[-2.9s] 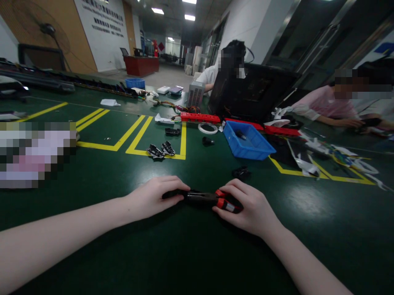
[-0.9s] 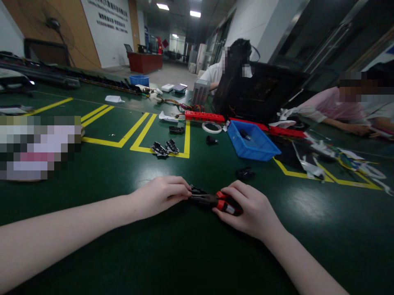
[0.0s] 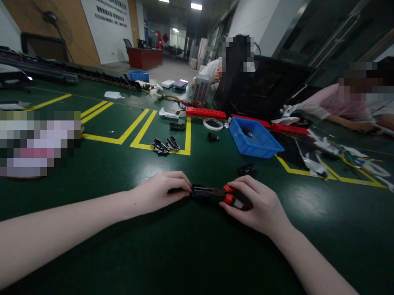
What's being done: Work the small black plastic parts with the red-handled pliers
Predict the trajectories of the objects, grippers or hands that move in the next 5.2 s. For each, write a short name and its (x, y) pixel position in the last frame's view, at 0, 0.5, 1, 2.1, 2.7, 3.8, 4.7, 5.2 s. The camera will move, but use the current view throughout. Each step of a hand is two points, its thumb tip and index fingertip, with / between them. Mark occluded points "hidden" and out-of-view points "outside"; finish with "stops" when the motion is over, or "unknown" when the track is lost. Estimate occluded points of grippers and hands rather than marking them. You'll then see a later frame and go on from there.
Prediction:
red-handled needle-nose pliers: (224, 194) (223, 196) (220, 195) (219, 193) (224, 185) (222, 198) stops
left hand: (186, 193)/(192, 194) (186, 194)/(192, 193) (187, 193)/(193, 190) (187, 193)/(194, 188) (188, 198)/(192, 192) (188, 201)/(193, 199) stops
right hand: (224, 201)/(227, 188) (223, 202)/(226, 190) (222, 201)/(224, 190) (219, 198)/(222, 184) (221, 191)/(222, 173) (226, 190)/(223, 190) (229, 191)/(227, 190) (227, 191)/(226, 192)

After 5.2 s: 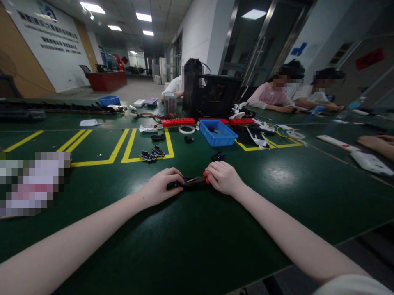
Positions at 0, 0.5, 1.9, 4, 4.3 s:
small black plastic part: (180, 184) (180, 183) (183, 179) (186, 177) (186, 177)

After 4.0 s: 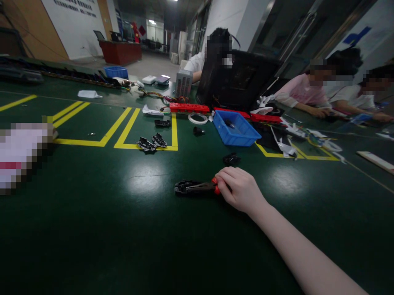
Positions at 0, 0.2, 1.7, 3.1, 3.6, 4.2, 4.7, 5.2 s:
red-handled needle-nose pliers: (214, 186) (213, 186) (214, 185) (209, 187) (211, 184) (213, 181) (216, 180) (212, 175)
small black plastic part: (187, 188) (187, 188) (188, 188) (178, 190) (176, 192) (177, 194) (180, 190) (180, 188)
right hand: (217, 178)/(216, 183) (217, 178)/(215, 183) (217, 177)/(215, 182) (203, 192)/(212, 184) (205, 189)/(213, 180) (210, 185)/(212, 172) (226, 195)/(223, 172) (218, 185)/(220, 164)

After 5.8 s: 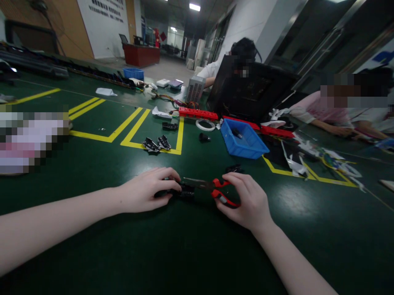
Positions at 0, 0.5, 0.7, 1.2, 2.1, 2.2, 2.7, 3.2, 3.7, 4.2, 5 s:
red-handled needle-nose pliers: (213, 188) (209, 194) (209, 195) (208, 194) (207, 195) (207, 195) (207, 196) (208, 198) (206, 198) stops
right hand: (220, 194)/(221, 178) (217, 201)/(214, 182) (216, 201)/(214, 183) (218, 199)/(215, 179) (215, 197)/(216, 183) (215, 197)/(216, 183) (216, 199)/(216, 184) (216, 202)/(213, 185) (214, 204)/(210, 188) stops

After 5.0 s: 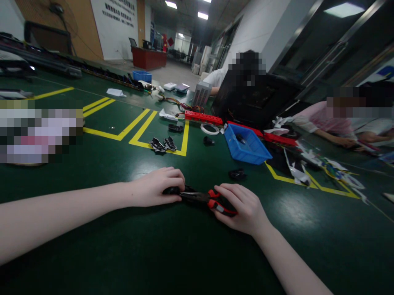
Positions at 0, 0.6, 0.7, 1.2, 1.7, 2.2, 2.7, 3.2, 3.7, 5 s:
right hand: (216, 205)/(213, 188) (217, 203)/(216, 191) (217, 203)/(216, 191) (217, 202)/(218, 189) (217, 206)/(217, 192) (217, 207)/(215, 187) (216, 210)/(214, 194) (217, 211)/(214, 199) (217, 210)/(214, 196) (216, 208)/(215, 193)

